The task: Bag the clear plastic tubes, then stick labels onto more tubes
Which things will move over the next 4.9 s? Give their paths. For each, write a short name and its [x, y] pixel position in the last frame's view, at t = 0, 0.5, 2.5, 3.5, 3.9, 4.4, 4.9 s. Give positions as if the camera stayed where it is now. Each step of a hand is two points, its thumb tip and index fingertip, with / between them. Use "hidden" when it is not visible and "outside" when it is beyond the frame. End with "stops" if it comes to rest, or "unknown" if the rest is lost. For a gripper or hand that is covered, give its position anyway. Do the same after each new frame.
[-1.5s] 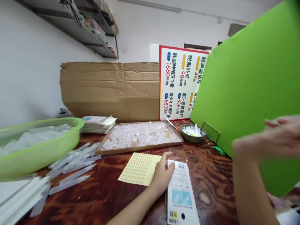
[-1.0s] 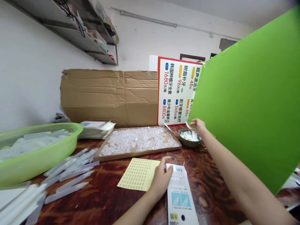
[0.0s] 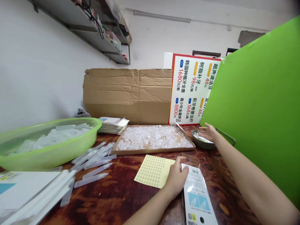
clear bag with printed card: [197, 196] [198, 198] [193, 178] [197, 188] [197, 189] [204, 190] [207, 188]
left hand: [187, 167]/[187, 160] [188, 168]/[188, 161] [181, 150]/[180, 150] [191, 159]/[191, 160] [190, 159]/[188, 157] [187, 156]/[188, 155] [187, 157]/[187, 163]
right hand: [204, 123]/[199, 127] [214, 121]/[207, 125] [202, 167]/[199, 147] [196, 162]/[191, 157] [197, 163]/[190, 159] [207, 159]/[204, 158] [213, 161]/[215, 167]

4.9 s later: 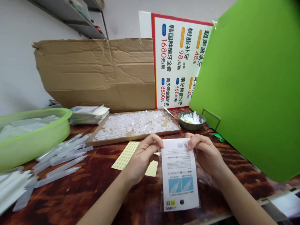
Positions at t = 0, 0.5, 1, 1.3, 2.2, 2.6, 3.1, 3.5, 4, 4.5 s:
clear bag with printed card: [180, 174] [184, 182] [179, 160] [171, 151] [172, 158] [171, 159] [171, 157] [179, 149] [179, 149] [175, 159]
left hand: [161, 143]/[160, 149] [162, 146]/[161, 151] [167, 145]/[155, 149] [160, 140]/[152, 144] [171, 144]/[168, 148] [171, 146]/[167, 149] [160, 136]/[169, 141] [174, 148]/[172, 142] [177, 150]/[177, 152] [173, 150]/[174, 149]
right hand: [190, 144]/[191, 151] [192, 145]/[193, 153] [191, 142]/[184, 134] [183, 144]/[183, 147] [181, 144]/[180, 149] [180, 145]/[178, 150] [182, 144]/[181, 148] [188, 136]/[187, 140] [186, 136]/[186, 139] [178, 150]/[162, 147]

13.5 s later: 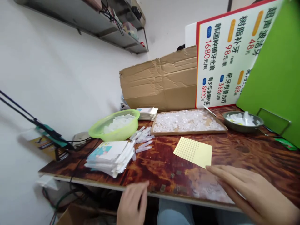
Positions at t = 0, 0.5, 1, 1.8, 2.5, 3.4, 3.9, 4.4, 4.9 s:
clear plastic tube: hidden [153, 144] [174, 123] [186, 137] [195, 144] [195, 142] [196, 142] [207, 135] [214, 129]
clear plastic tube: hidden hidden hidden [145, 142] [145, 142] [145, 142] [145, 142] [145, 142] [165, 141]
left hand: [143, 179]/[147, 172] [152, 146]/[152, 144] [182, 127]/[178, 124] [191, 140]/[188, 147] [196, 146]/[194, 148] [197, 149]/[196, 148] [196, 149]/[195, 147] [175, 136]/[171, 136] unknown
right hand: [226, 183]/[211, 173] [208, 152]/[202, 143] [211, 154]/[203, 137] [199, 149]/[201, 147] [203, 146]/[200, 145] [200, 146]/[198, 147] [201, 144]/[198, 142] [209, 140]/[208, 138] [199, 148]/[200, 149]

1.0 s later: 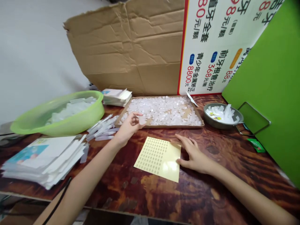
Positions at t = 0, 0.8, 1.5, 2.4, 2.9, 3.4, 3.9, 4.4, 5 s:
clear plastic tube: [136, 120] [154, 136] [160, 149] [160, 147] [161, 147] [177, 138] [186, 130] stops
clear plastic tube: hidden [105, 139] [105, 139] [105, 139] [105, 139] [105, 139] [128, 139] [157, 140] [161, 141]
left hand: [148, 124]/[145, 119] [159, 140]/[157, 146] [162, 150]/[161, 150] [163, 152]/[164, 149] [163, 151]/[163, 148] [140, 134]/[138, 133] unknown
right hand: [179, 159]/[174, 136] [167, 151]/[169, 148] [168, 154]/[163, 153] [165, 152]/[162, 154] [166, 151]/[161, 149] [179, 142]/[178, 141] [167, 149]/[168, 150] stops

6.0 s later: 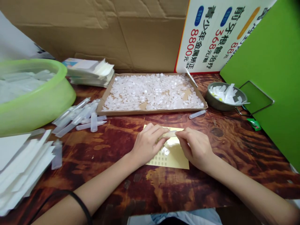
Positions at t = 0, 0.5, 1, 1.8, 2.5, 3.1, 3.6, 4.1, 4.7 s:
yellow label sheet: [168, 150] [168, 150] [168, 150] [168, 150] [136, 149] [158, 179] stops
clear plastic tube: [170, 134] [171, 136] [170, 135] [172, 139] [183, 127] stops
clear plastic tube: [94, 122] [94, 122] [94, 122] [94, 122] [122, 122] [150, 122] [147, 121] [150, 123] [165, 135]
left hand: [167, 138]/[169, 134] [170, 140]/[170, 135] [170, 140]/[169, 135] [175, 150]/[175, 134] [99, 113]/[95, 111] [158, 128]/[155, 132] [153, 125]/[151, 132] [155, 126]/[152, 131] [166, 138]/[162, 137]
right hand: [180, 137]/[175, 139] [182, 136]/[178, 137] [180, 137]/[177, 139] [181, 137]/[184, 141] [162, 170]/[156, 153] [160, 158]/[156, 151] [158, 146]/[159, 147] [162, 146]/[159, 149] [177, 137]/[172, 136]

